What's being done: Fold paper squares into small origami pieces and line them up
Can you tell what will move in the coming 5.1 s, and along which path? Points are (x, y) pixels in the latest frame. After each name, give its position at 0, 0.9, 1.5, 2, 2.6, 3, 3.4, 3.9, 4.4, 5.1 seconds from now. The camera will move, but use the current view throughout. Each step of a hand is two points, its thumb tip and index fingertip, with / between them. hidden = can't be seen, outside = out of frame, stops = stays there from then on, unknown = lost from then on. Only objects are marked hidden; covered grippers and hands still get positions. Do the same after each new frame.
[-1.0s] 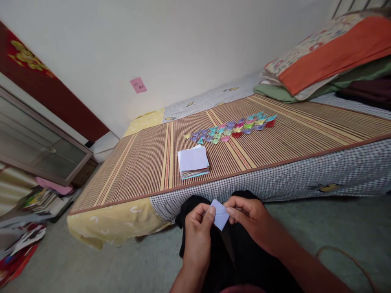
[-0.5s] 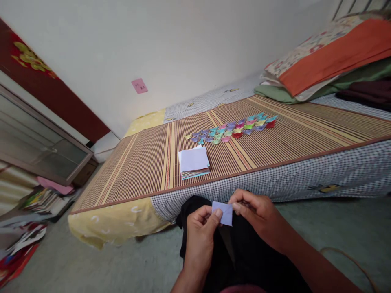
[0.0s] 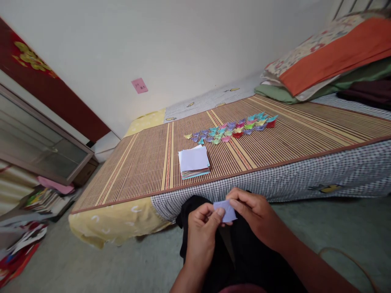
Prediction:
folded lavender paper square: (225, 212) (221, 200) (226, 212) (225, 217) (221, 220) (220, 215) (222, 217) (223, 215) (222, 215) (225, 219)
left hand: (225, 207)/(226, 218) (217, 199)/(228, 209) (221, 205)/(232, 220) (221, 206)/(228, 217) (221, 205)/(219, 218) (225, 205)/(227, 219) (226, 209)/(230, 223) (227, 214)/(233, 223) (227, 214)/(234, 221) (227, 215)/(235, 225)
right hand: (229, 198)/(231, 213) (227, 206)/(221, 210) (225, 198)/(228, 209) (227, 205)/(218, 211) (234, 220)/(219, 221) (225, 219)/(225, 229) (225, 218)/(229, 227) (224, 216)/(229, 225) (224, 214)/(231, 224) (226, 213)/(221, 213)

